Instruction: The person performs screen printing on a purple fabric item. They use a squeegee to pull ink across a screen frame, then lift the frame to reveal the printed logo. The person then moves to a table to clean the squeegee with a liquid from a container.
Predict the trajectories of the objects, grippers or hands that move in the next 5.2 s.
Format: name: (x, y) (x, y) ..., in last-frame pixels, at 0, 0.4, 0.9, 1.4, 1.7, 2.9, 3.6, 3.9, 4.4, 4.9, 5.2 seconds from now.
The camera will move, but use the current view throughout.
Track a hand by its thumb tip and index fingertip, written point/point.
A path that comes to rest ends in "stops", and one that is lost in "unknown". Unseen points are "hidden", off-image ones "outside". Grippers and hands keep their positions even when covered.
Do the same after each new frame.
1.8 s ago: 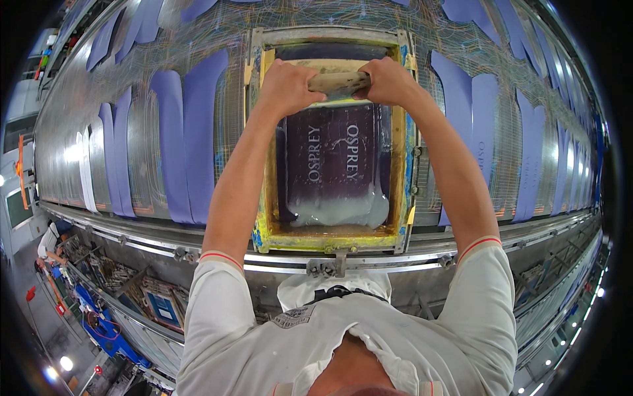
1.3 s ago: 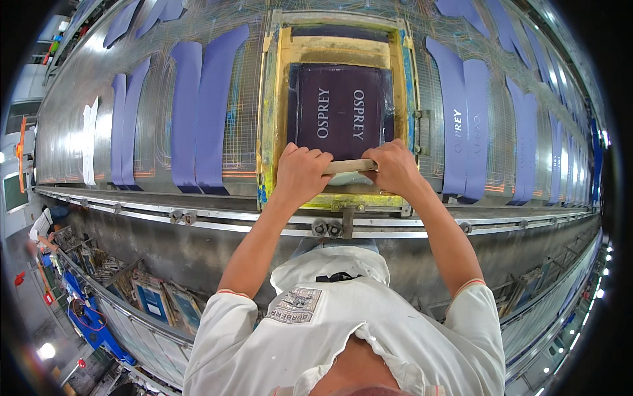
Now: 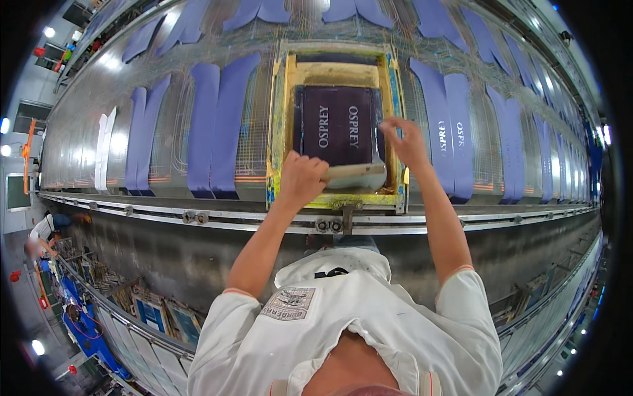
wooden-handled squeegee: (351, 174) (337, 174) (341, 142) (256, 168) (252, 164) (251, 169) (251, 86) (251, 142) (251, 139) (251, 88) (251, 124)
yellow printing screen frame with purple OSPREY mesh: (337, 123) (336, 127) (341, 116) (238, 122) (231, 118) (209, 119) stops
left hand: (329, 180)/(324, 173) (316, 180)/(313, 172) (312, 150)/(318, 144) (237, 175)/(238, 166) (234, 172)/(231, 164) (239, 178)/(231, 170) (240, 104)/(232, 93) (237, 149)/(228, 139) (238, 150)/(229, 141) (241, 102)/(233, 92) (236, 138)/(228, 126)
right hand: (385, 132)/(390, 126) (402, 121)/(404, 126) (412, 115)/(414, 120) (332, 102)/(334, 108) (331, 101)/(335, 106) (265, 173)/(268, 165) (267, 98)/(273, 84) (269, 150)/(273, 139) (268, 148)/(273, 140) (268, 98)/(272, 88) (266, 134)/(272, 124)

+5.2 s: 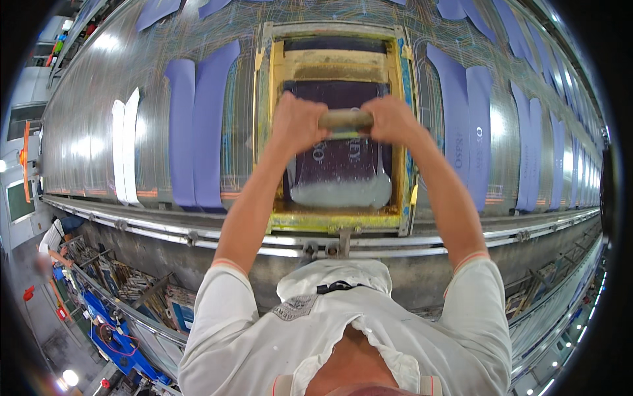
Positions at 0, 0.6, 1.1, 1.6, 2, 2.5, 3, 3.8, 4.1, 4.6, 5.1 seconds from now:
wooden-handled squeegee: (346, 120) (358, 177) (321, 177) (527, 204) (515, 131) (500, 99) (507, 158) (494, 128) (501, 173) (499, 84) (495, 119)
yellow printing screen frame with purple OSPREY mesh: (336, 129) (347, 115) (303, 110) (467, 134) (439, 119) stops
left hand: (329, 136)/(318, 121) (331, 181)/(329, 171) (310, 182)/(303, 174) (524, 208)/(525, 203) (511, 135)/(510, 129) (498, 105)/(494, 98) (503, 162)/(501, 156) (491, 132)/(489, 126) (496, 176)/(495, 172) (498, 92)/(492, 82) (492, 124)/(488, 117)
right hand: (365, 133)/(369, 122) (428, 110)/(430, 114) (402, 108)/(405, 109) (539, 158)/(537, 158) (527, 123)/(526, 122) (503, 108)/(503, 103) (511, 162)/(511, 156) (500, 134)/(499, 129) (505, 177)/(505, 171) (505, 96)/(502, 88) (499, 126)/(499, 120)

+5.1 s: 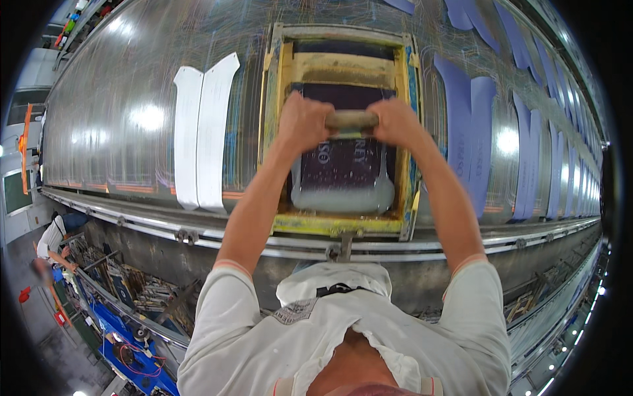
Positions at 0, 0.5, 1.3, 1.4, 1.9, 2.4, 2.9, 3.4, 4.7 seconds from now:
wooden-handled squeegee: (351, 122) (352, 294) (389, 50) (380, 45) (362, 207) (328, 312) (320, 53) (325, 210) (364, 83)
left hand: (338, 134)/(324, 121) (327, 298)/(333, 296) (371, 58)/(365, 48) (363, 53)/(358, 43) (341, 201)/(335, 196) (300, 309)/(309, 306) (304, 64)/(294, 55) (315, 222)/(306, 216) (348, 93)/(341, 79)
right hand: (368, 135)/(371, 122) (377, 294)/(375, 289) (409, 65)/(406, 54) (398, 59)/(397, 51) (373, 218)/(377, 207) (353, 317)/(346, 309) (348, 63)/(343, 53) (353, 202)/(349, 199) (386, 96)/(382, 89)

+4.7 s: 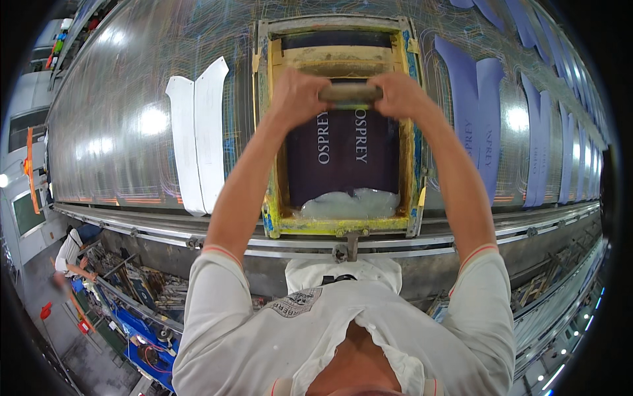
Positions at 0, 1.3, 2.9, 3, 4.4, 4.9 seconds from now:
wooden-handled squeegee: (350, 94) (89, 335) (32, 236) (32, 238) (42, 256) (48, 270)
yellow printing screen frame with purple OSPREY mesh: (342, 127) (61, 229) (31, 201) (30, 204) (40, 250) (51, 261)
left hand: (332, 109)/(323, 93) (94, 340)/(92, 331) (33, 240)/(33, 236) (32, 240)/(32, 237) (43, 256)/(42, 255) (47, 270)/(48, 270)
right hand: (377, 107)/(372, 97) (70, 351)/(58, 338) (22, 223)/(21, 220) (22, 224)/(21, 221) (32, 249)/(32, 248) (41, 260)/(43, 259)

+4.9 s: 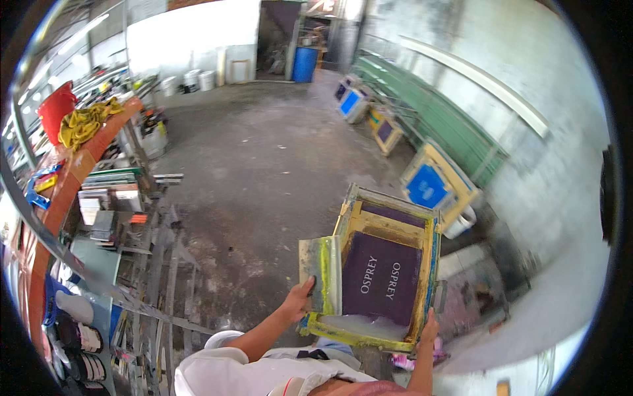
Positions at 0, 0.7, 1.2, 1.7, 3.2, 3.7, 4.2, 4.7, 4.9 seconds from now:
wooden-handled squeegee: (320, 275) (215, 102) (176, 84) (139, 87) (130, 99) stops
yellow printing screen frame with purple OSPREY mesh: (382, 269) (240, 95) (191, 76) (146, 80) (130, 97) (127, 102) stops
small white rag: hidden hidden hidden hidden hidden (114, 73) (111, 79) (114, 64) (127, 58)
left hand: (314, 280)/(319, 277) (212, 102)/(218, 106) (175, 83)/(178, 86) (139, 86)/(140, 89) (129, 96)/(130, 101) stops
right hand: (431, 308)/(423, 310) (276, 93)/(272, 100) (213, 69)/(213, 75) (158, 72)/(159, 76) (151, 74)/(151, 76) (118, 68)/(117, 68) (111, 80)/(111, 81) (110, 65)/(109, 63) (125, 59)/(125, 60)

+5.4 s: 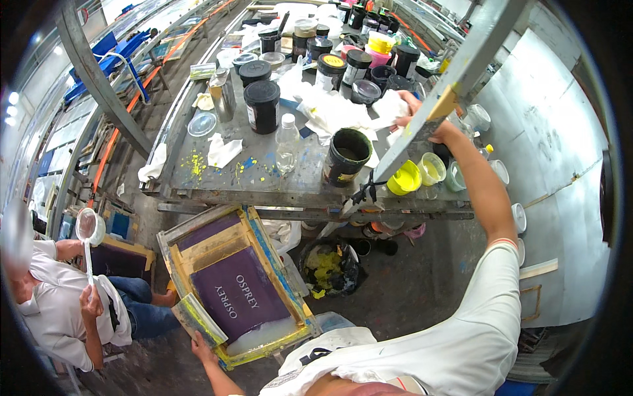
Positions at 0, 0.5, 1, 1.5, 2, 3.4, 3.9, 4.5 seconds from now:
wooden-handled squeegee: (200, 321) (198, 316) (199, 319) (198, 319) (198, 321) (187, 332) (184, 334) (186, 329)
yellow printing screen frame with purple OSPREY mesh: (235, 287) (234, 282) (234, 285) (234, 286) (232, 289) (208, 314) (197, 320) (207, 313)
small white rag: (393, 109) (366, 128) (343, 145) (346, 153) hidden (191, 305) (202, 329) (207, 289)
left hand: (195, 332)/(197, 329) (194, 326)/(195, 324) (195, 327)/(198, 326) (195, 329)/(197, 328) (195, 331)/(196, 330) (186, 340)/(189, 341) stops
right hand: (397, 124)/(390, 104) (350, 160)/(345, 161) (346, 146)/(341, 144) (349, 150)/(335, 147) (338, 147)/(337, 145) (204, 304)/(195, 299) (224, 328)/(214, 331) (222, 284)/(214, 281)

